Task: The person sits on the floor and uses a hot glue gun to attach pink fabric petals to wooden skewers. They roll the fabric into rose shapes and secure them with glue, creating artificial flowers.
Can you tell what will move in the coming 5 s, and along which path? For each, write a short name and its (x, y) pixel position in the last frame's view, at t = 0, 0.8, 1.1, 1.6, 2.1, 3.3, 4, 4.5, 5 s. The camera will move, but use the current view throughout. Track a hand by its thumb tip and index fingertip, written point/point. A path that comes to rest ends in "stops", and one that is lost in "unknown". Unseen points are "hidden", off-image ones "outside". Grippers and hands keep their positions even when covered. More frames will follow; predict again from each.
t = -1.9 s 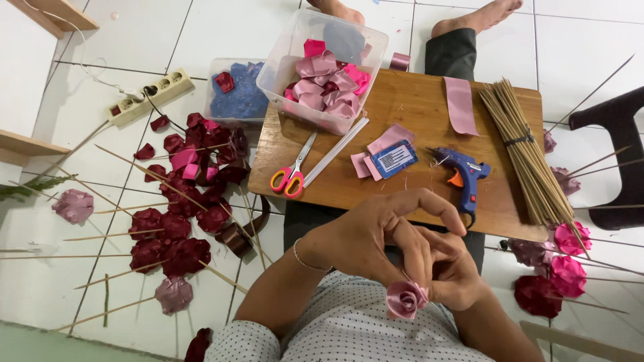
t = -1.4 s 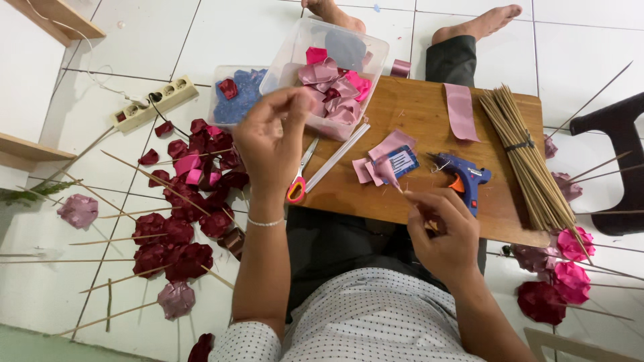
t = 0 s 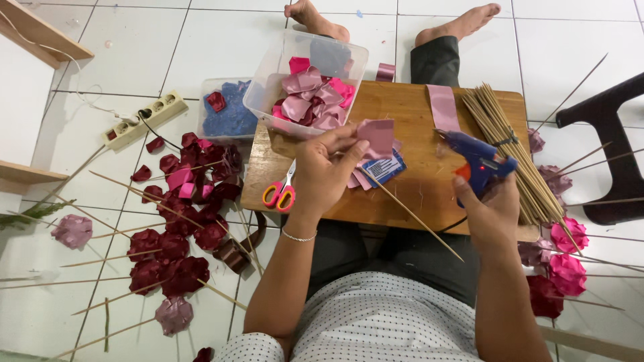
pink fabric rose on a wooden skewer: (362, 169) (362, 169) (362, 169) (362, 169) (362, 169) (392, 211) (384, 199) (387, 200) (382, 190)
blue hot glue gun: (480, 161) (431, 189) (439, 183) (444, 180) (452, 165) (443, 167) stops
pink fabric petal: (375, 137) (383, 145) (390, 151) (394, 158) (380, 157) (399, 193) (387, 201) (390, 207) (398, 197)
left hand: (366, 142)/(363, 125) (376, 149)/(374, 140) (382, 155)/(382, 146) (384, 161)/(384, 153) (369, 161)/(366, 151) (383, 195)/(379, 196) (371, 199)/(388, 186) (380, 216)/(396, 182) (397, 217)/(397, 198)
right hand: (460, 176)/(483, 164) (420, 196)/(432, 200) (430, 190)/(444, 198) (434, 184)/(441, 194) (445, 176)/(458, 180) (425, 211)/(436, 217) (409, 223)/(413, 225) (406, 230)/(416, 238) (401, 224)/(411, 236)

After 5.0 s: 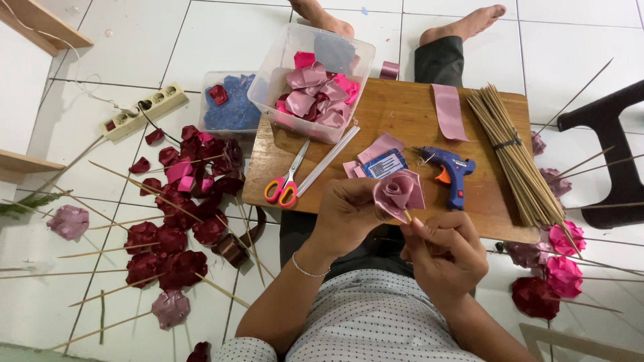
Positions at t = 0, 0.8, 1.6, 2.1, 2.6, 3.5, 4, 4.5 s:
pink fabric rose on a wooden skewer: (395, 188) (396, 179) (384, 182) (385, 177) (390, 181) (422, 263) (425, 231) (427, 261)
pink fabric petal: (404, 195) (410, 183) (400, 185) hidden hidden hidden hidden hidden
left hand: (403, 216)/(403, 196) (403, 203)/(400, 179) (392, 194)/(384, 164) (402, 200)/(374, 150) (410, 205)/(376, 149) (427, 306)/(430, 190) (423, 248)/(401, 167) (422, 256)/(427, 197)
right hand: (406, 223)/(416, 235) (405, 216)/(417, 227) (401, 218)/(409, 230) (402, 211)/(407, 221) (405, 214)/(410, 225) (405, 275)/(415, 260) (417, 251)/(415, 246) (408, 262)/(418, 257)

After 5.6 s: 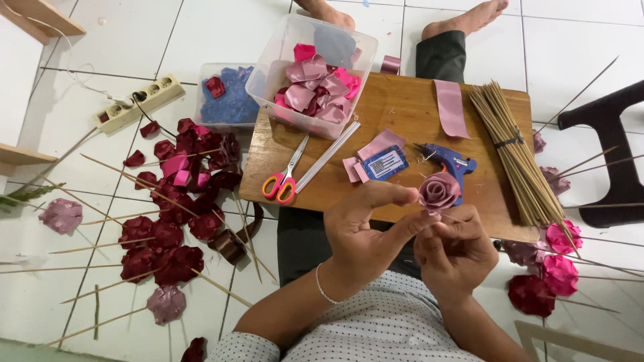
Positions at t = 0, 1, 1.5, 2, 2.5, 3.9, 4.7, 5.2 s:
pink fabric rose on a wooden skewer: (438, 192) (415, 257) (405, 132) (395, 122) stops
blue hot glue gun: (453, 164) (453, 164) (453, 164) (453, 164) (455, 164) (442, 199) (452, 193) (477, 170)
pink fabric petal: hidden hidden hidden hidden (343, 94) (391, 151) (409, 167) (391, 163)
left hand: (432, 215)/(414, 201) (431, 277)/(425, 270) (324, 113)/(324, 104) (321, 97)/(322, 83) (341, 103)/(335, 86) (377, 166)/(383, 157) (392, 175)/(400, 166) (377, 168)/(379, 160)
right hand: (427, 227)/(436, 233) (426, 271)/(430, 264) (416, 195)/(419, 182) (428, 182)/(430, 176) (453, 185)/(478, 168) (429, 208)/(443, 215) (438, 199)/(448, 209) (464, 173)/(466, 188)

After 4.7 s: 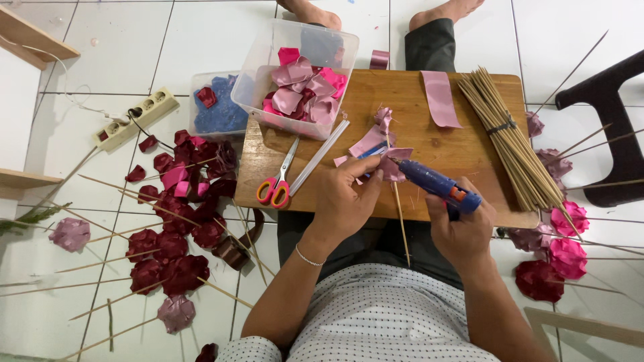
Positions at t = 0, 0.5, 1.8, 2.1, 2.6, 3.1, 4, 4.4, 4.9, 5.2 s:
pink fabric rose on a wooden skewer: (383, 118) (383, 118) (493, 256) (469, 251) (468, 239) (446, 258) (454, 307) (492, 267) (471, 196) (461, 196)
blue hot glue gun: (439, 186) (467, 161) stops
pink fabric petal: (395, 163) (378, 160) (423, 216) (448, 217) (454, 227) (439, 243) hidden hidden hidden hidden
left hand: (380, 172)/(386, 163) (364, 166)/(367, 158) (397, 220)/(387, 221) (424, 226)/(416, 229) (419, 234)/(437, 220) (443, 256)/(426, 201) (448, 290)/(424, 237) (455, 284)/(439, 196) (459, 226)/(427, 208) (440, 224)/(406, 205)
right hand: (428, 193)/(440, 202) (455, 165)/(459, 179) (467, 244)/(493, 243) (463, 252)/(483, 230) (446, 238)/(479, 225) (447, 251)/(467, 246) (438, 279)/(454, 271) (443, 257)/(460, 238) (444, 214)/(463, 211) (443, 210)/(458, 209)

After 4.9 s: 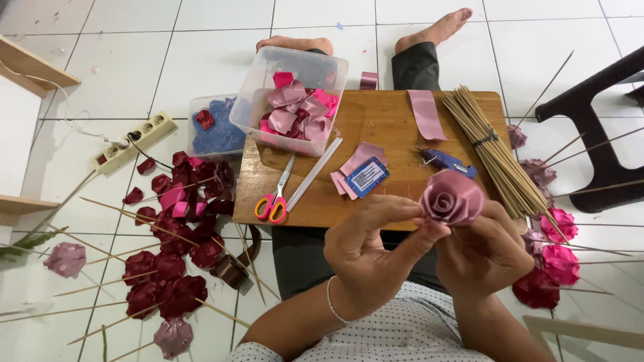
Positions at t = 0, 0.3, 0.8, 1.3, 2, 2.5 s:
pink fabric rose on a wooden skewer: (450, 199) (441, 199) (442, 251) (431, 247) (368, 156) (369, 154)
left hand: (445, 228)/(414, 213) (428, 228)/(395, 210) (425, 254)/(397, 175) (417, 255)/(403, 171) (314, 128)/(313, 119) (319, 116)/(329, 114)
right hand: (433, 220)/(450, 217) (432, 217)/(446, 215) (421, 247)/(433, 238) (414, 253)/(427, 237) (381, 181)/(387, 174) (443, 190)/(469, 178)

